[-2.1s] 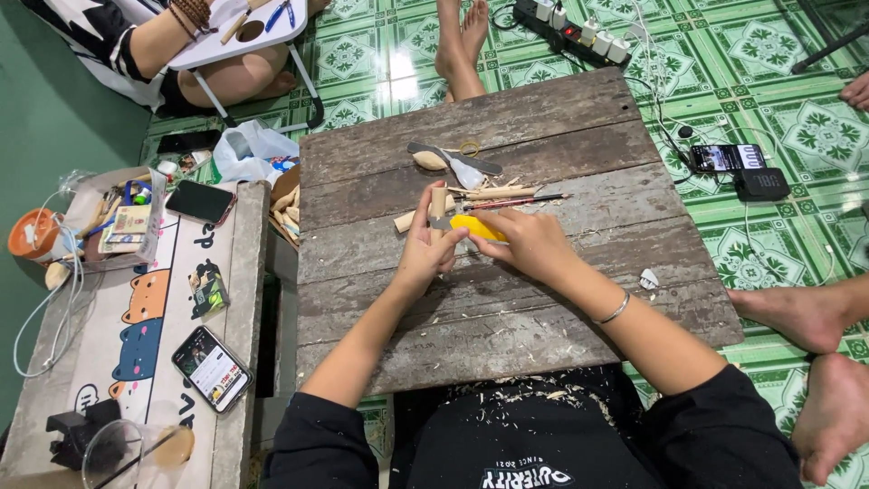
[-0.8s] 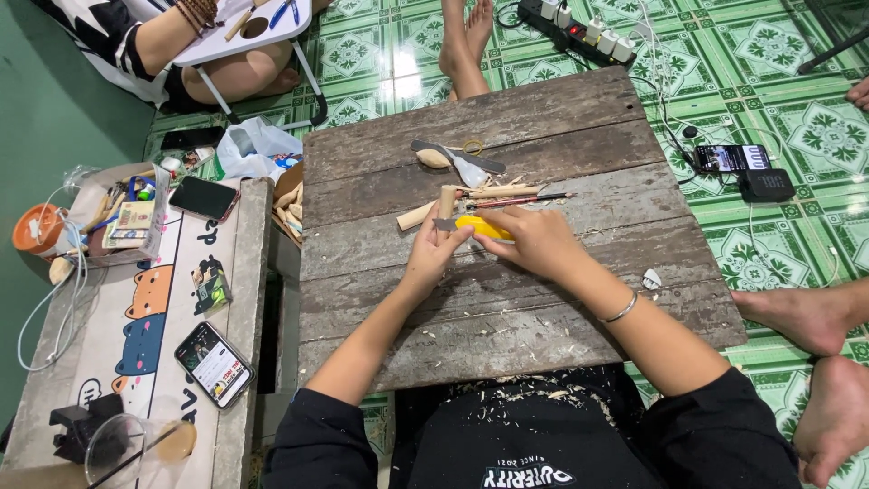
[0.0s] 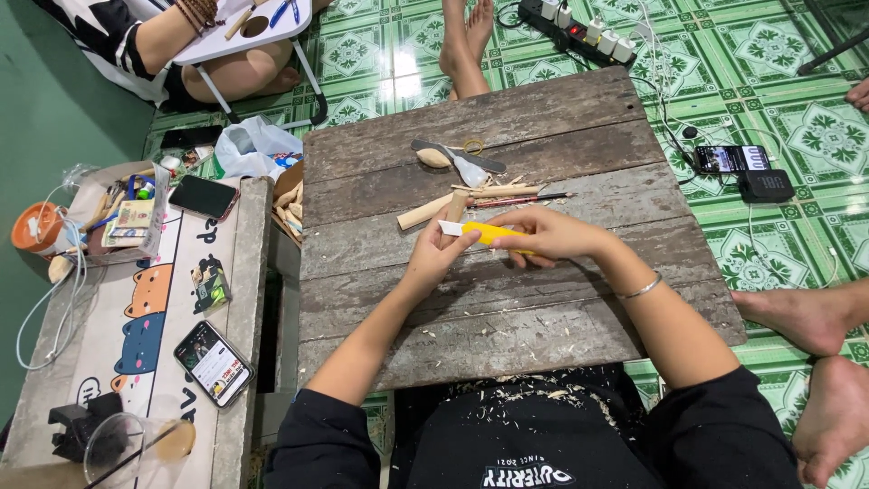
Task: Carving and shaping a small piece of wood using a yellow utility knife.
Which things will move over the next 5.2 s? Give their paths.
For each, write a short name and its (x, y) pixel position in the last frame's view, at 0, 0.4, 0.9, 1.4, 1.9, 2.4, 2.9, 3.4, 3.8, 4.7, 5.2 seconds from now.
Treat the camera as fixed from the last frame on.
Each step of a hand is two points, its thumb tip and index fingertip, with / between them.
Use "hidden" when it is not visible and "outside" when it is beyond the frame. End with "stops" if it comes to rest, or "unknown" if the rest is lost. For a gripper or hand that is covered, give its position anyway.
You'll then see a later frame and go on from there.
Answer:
short wooden dowel: (454, 213) (448, 210) (441, 206) (446, 212) (445, 212) (440, 210) (433, 210) (444, 212) stops
left hand: (476, 234)/(464, 197) (472, 228)/(458, 196) (468, 221)/(454, 196) (472, 232)/(452, 195) (474, 232)/(448, 174) (468, 229)/(440, 180) (469, 223)/(431, 174) (479, 240)/(461, 189) (473, 226)/(462, 214) (481, 226)/(462, 227) (465, 221)/(453, 233)
right hand: (495, 242)/(474, 232) (488, 237)/(468, 227) (481, 235)/(463, 221) (485, 239)/(465, 225) (487, 238)/(467, 228) (482, 234)/(462, 221) (480, 236)/(462, 219) (489, 243)/(467, 231) (484, 233)/(466, 226) (485, 241)/(466, 232) (479, 231)/(461, 221)

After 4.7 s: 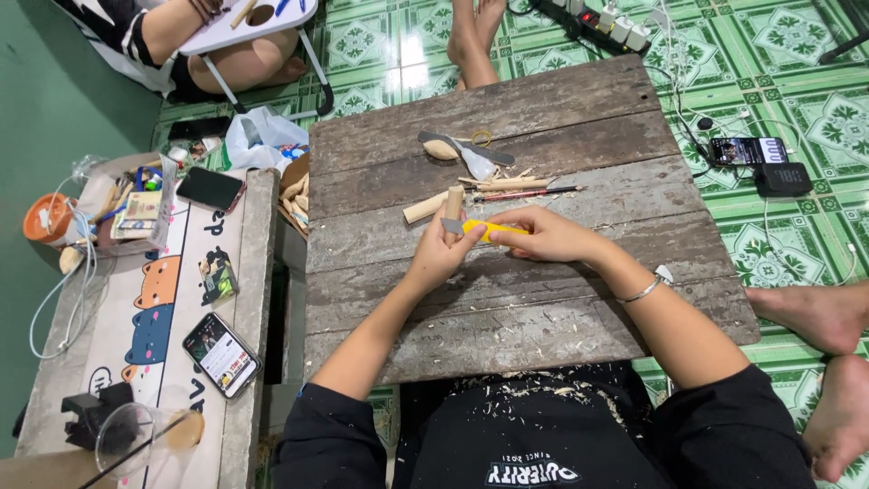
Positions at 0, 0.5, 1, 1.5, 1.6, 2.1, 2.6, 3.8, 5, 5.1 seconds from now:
right hand: (490, 235)/(471, 226) (484, 225)/(466, 215) (490, 228)/(471, 222) (487, 224)/(468, 214) (495, 226)/(474, 222) (497, 219)/(475, 211) (500, 224)/(477, 219) (489, 221)/(470, 209) stops

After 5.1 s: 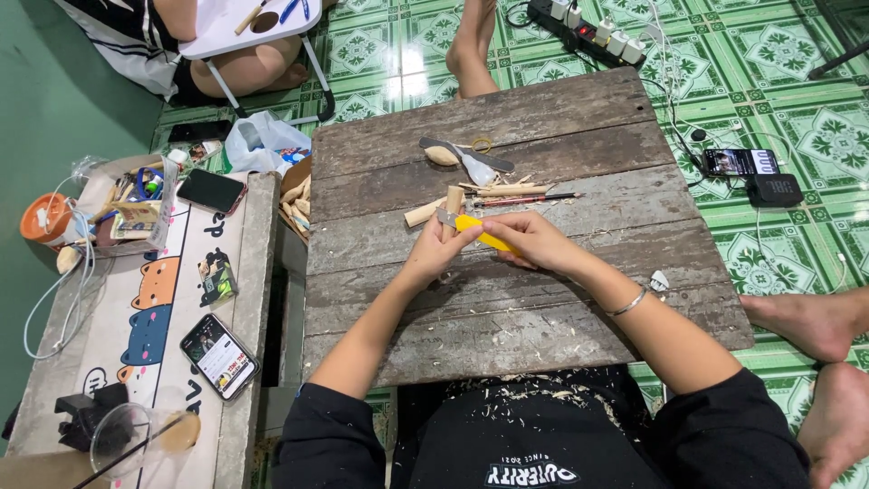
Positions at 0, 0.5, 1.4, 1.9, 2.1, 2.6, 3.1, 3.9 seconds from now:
left hand: (479, 232)/(464, 214) (483, 236)/(466, 214) (489, 237)/(472, 220) (483, 232)/(473, 224) (485, 232)/(467, 233) (487, 227)/(470, 218) stops
right hand: (487, 226)/(471, 220) (489, 227)/(472, 221) (490, 232)/(474, 233) (498, 229)/(482, 235) (496, 226)/(481, 233) (496, 217)/(477, 213) (497, 230)/(481, 237) (487, 227)/(471, 229)

